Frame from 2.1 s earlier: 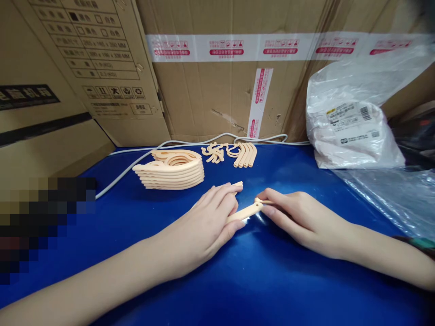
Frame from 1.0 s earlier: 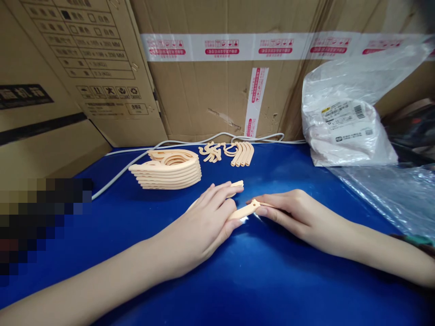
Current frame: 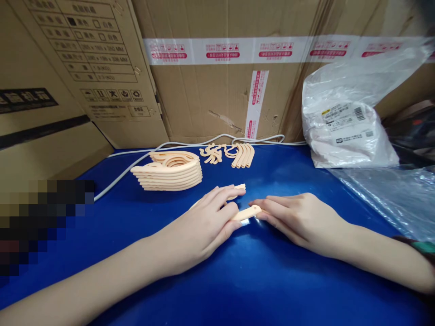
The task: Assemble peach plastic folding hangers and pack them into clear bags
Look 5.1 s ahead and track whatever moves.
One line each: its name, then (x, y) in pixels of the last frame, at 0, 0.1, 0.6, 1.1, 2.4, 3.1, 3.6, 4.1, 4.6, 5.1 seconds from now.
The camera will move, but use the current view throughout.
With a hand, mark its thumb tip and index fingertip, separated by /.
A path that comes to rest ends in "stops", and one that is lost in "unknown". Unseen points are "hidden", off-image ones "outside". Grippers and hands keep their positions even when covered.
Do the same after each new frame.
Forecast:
peach plastic folding hanger: (237, 207) (236, 206) (233, 206) (234, 209) (237, 212) (238, 213) (238, 214) (239, 215) (239, 217) (240, 220)
left hand: (238, 222)/(242, 223) (237, 221)/(243, 221) (239, 224)/(240, 223) (237, 228)/(240, 226) (237, 231)/(238, 230) (236, 234)/(237, 233) (237, 232)/(236, 234) (237, 232)/(234, 234) (237, 236)/(235, 239) (238, 239)/(235, 241)
right hand: (260, 217)/(255, 215) (259, 215)/(258, 219) (253, 210)/(256, 223) (257, 217)/(254, 221) (261, 222)/(249, 212) (260, 224)/(247, 214) (260, 225)/(250, 217) (259, 224)/(253, 219) (258, 229)/(253, 229) (258, 230)/(261, 236)

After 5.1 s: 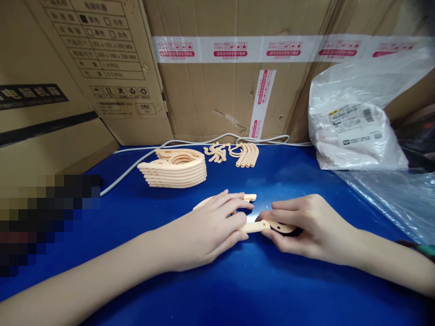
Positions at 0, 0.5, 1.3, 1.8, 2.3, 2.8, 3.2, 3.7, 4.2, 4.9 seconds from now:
peach plastic folding hanger: (247, 217) (247, 224) (238, 223) (239, 216) (238, 215) (236, 216) (233, 222) (231, 227) (234, 219) (236, 221)
left hand: (246, 236)/(243, 238) (248, 234)/(242, 237) (234, 211)/(245, 193) (232, 208)/(241, 192) (232, 208)/(241, 192) (231, 204)/(237, 190) (230, 204)/(237, 190) (231, 206)/(238, 192) (237, 219)/(246, 200) (231, 204)/(246, 208)
right hand: (266, 228)/(268, 234) (269, 239)/(279, 242) (265, 257)/(259, 229) (260, 238)/(260, 202) (263, 239)/(252, 219) (262, 249)/(251, 223) (264, 267)/(250, 240) (266, 264)/(251, 254) (268, 241)/(250, 242) (268, 217)/(254, 214)

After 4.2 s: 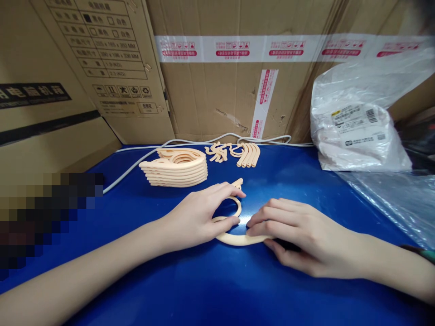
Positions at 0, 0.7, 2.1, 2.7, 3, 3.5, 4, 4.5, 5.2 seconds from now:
peach plastic folding hanger: (235, 218) (237, 220) (251, 224) (250, 205) (250, 204) (216, 150) (175, 151) (175, 153) (173, 154)
left hand: (238, 218)/(247, 200) (232, 203)/(247, 207) (244, 247)/(252, 198) (244, 231)/(247, 182) (242, 231)/(247, 182) (209, 174)/(211, 126) (163, 155)/(173, 138) (167, 162)/(174, 141) (157, 149)/(161, 138)
right hand: (269, 240)/(251, 242) (269, 217)/(255, 214) (267, 206)/(261, 192) (270, 197)/(279, 213) (270, 199)/(276, 213) (282, 185)/(261, 184) (269, 224)/(254, 202) stops

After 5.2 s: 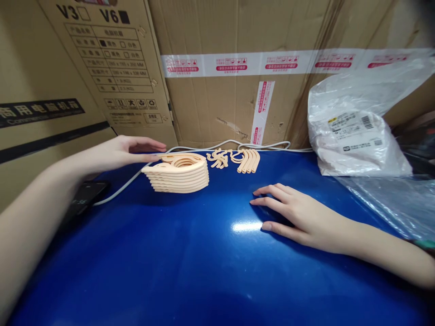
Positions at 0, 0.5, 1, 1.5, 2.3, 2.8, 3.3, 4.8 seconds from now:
left hand: (162, 159)/(166, 148) (166, 157)/(169, 155) (164, 158)/(167, 153) (154, 139)/(155, 135) (151, 176)/(156, 173) (144, 126)/(149, 149) (238, 228)/(243, 199) (235, 226)/(237, 198)

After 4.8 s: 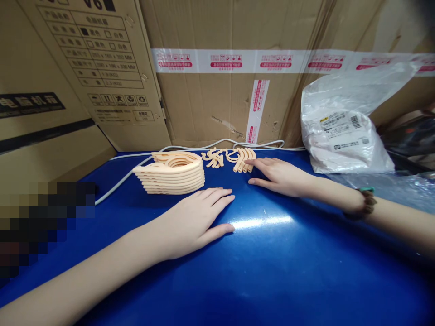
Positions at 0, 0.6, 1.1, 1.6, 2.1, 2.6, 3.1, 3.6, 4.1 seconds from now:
peach plastic hanger hook: (232, 157) (230, 157) (229, 156) (245, 199) (250, 211) (248, 206) (238, 194) (246, 195) (260, 178)
peach plastic hanger arm: (253, 159) (253, 159) (253, 159) (253, 159) (253, 159) (253, 159) (253, 177) (244, 250) (244, 245)
left hand: (235, 229)/(235, 199) (234, 228)/(235, 199) (233, 228)/(235, 200) (232, 222)/(235, 177) (236, 219)/(236, 215) (241, 239)/(237, 224) (242, 227)/(235, 211) (246, 226)/(239, 214) (239, 210)/(237, 199)
right hand: (249, 181)/(244, 165) (232, 158)/(235, 157) (230, 156)/(231, 158) (262, 206)/(259, 209) (261, 213)/(256, 215) (259, 186)/(252, 169) (258, 198)/(242, 191) (249, 208)/(245, 219) (255, 185)/(259, 194)

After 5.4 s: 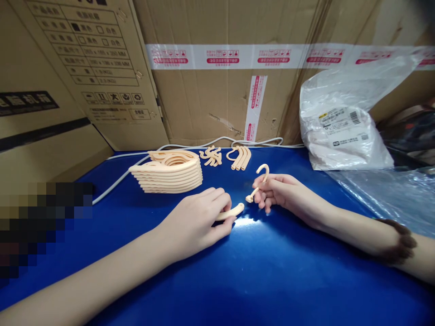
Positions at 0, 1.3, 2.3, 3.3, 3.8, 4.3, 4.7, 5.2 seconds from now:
peach plastic hanger hook: (260, 181) (259, 183) (256, 184) (256, 186) (255, 187) (254, 193) (254, 196) (255, 198)
peach plastic hanger arm: (221, 216) (207, 212) (209, 213) (211, 211) (207, 211) (207, 214) (208, 217) (209, 218)
left hand: (233, 216)/(225, 220) (229, 213)/(223, 222) (229, 214)/(225, 223) (238, 217)/(234, 215) (235, 218)/(224, 220) (236, 223)/(221, 228) (238, 227)/(220, 231) (239, 229)/(222, 232)
right hand: (255, 182)/(253, 188) (258, 187)/(246, 168) (253, 189)/(245, 172) (253, 194)/(244, 176) (250, 195)/(241, 174) (251, 196)/(237, 174) (253, 199)/(237, 177) (253, 201)/(237, 180)

